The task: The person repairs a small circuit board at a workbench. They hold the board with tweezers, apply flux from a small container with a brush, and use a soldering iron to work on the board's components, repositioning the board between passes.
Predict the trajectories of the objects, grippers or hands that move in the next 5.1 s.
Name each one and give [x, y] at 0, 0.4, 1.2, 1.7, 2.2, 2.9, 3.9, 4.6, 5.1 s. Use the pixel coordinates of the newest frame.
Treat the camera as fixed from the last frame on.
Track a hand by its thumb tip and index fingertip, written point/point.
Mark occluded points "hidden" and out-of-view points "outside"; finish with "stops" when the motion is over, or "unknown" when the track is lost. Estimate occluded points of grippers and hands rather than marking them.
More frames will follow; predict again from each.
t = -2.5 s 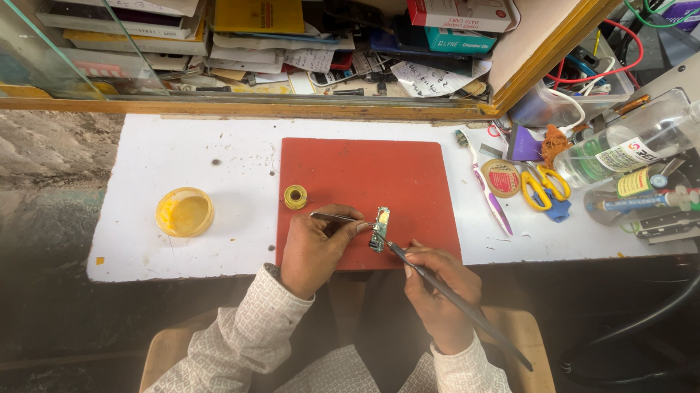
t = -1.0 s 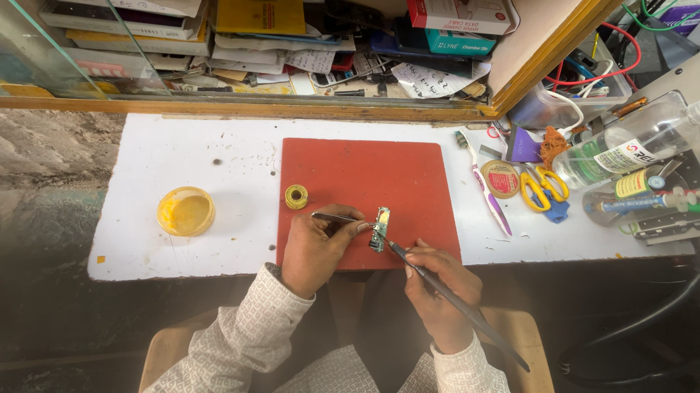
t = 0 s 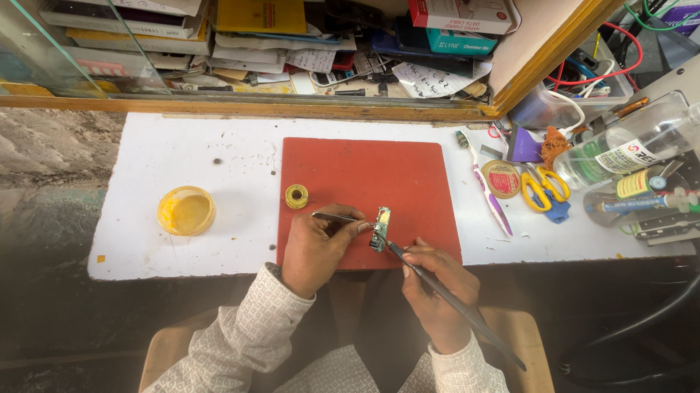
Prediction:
small green circuit board: [381, 229] [380, 228] [380, 228] [372, 226] [349, 220] [351, 225] stops
metal tweezers: [341, 218] [342, 218] [340, 218] [340, 230] [307, 206] [309, 211] stops
black soldering iron: [431, 281] [430, 280] [453, 272] [455, 271] [451, 268] [435, 275] [404, 272] stops
left hand: [362, 225]/[363, 221] [362, 224]/[363, 222] [361, 226]/[362, 222] [364, 240]/[366, 233] [332, 211]/[327, 205] [337, 218]/[334, 211] stops
right hand: [407, 264]/[408, 256] [408, 265]/[407, 254] [432, 263]/[437, 251] [436, 261]/[441, 249] [432, 259]/[437, 248] [413, 261]/[416, 249] [381, 259]/[383, 245] stops

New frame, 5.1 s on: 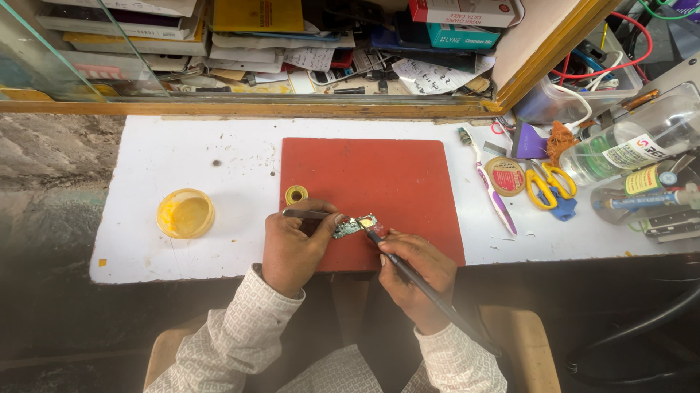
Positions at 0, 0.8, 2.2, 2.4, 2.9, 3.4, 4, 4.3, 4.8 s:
black soldering iron: [408, 271] [413, 271] [412, 272] [412, 271] [424, 265] [407, 277] [394, 282] stops
right hand: [385, 257]/[386, 243] [393, 257]/[393, 244] [390, 256]/[391, 244] [390, 256]/[391, 244] [402, 254]/[402, 244] [384, 261]/[387, 251] [372, 259]/[375, 250] stops

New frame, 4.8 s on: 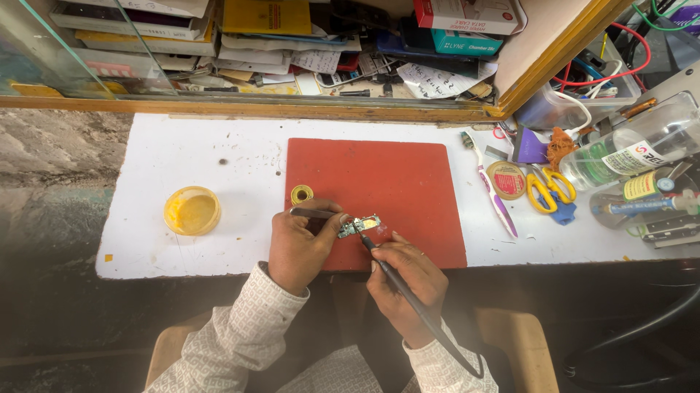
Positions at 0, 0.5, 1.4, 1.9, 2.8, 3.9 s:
black soldering iron: [398, 283] [436, 269] [406, 279] [422, 272] stops
right hand: [375, 261]/[378, 249] [418, 260]/[421, 248] [381, 261]/[386, 249] [400, 256]/[403, 248] [396, 255]/[395, 244] [398, 254]/[397, 243]

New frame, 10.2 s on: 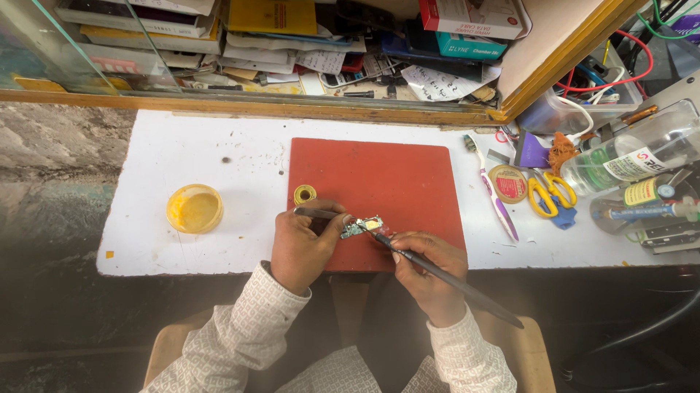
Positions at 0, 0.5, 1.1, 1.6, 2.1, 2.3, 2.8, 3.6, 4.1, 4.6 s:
black soldering iron: [424, 264] [425, 264] [425, 263] [426, 261] [425, 261] [432, 261] [399, 238] [408, 236] [419, 248] [425, 253]
left hand: [346, 218]/[347, 215] [346, 218]/[347, 214] [346, 217]/[347, 215] [346, 217]/[347, 215] [346, 217]/[347, 215] [346, 216]/[347, 215] [337, 206]/[332, 211] [335, 202]/[332, 205] [345, 212]/[343, 212] [354, 230]/[355, 225]
right hand: [398, 251]/[397, 243] [396, 251]/[396, 243] [399, 250]/[397, 242] [400, 248]/[398, 239] [400, 250]/[399, 240] [405, 250]/[404, 240] [380, 230]/[379, 211] [380, 236]/[391, 221] [388, 254]/[406, 239] [405, 259]/[413, 245]

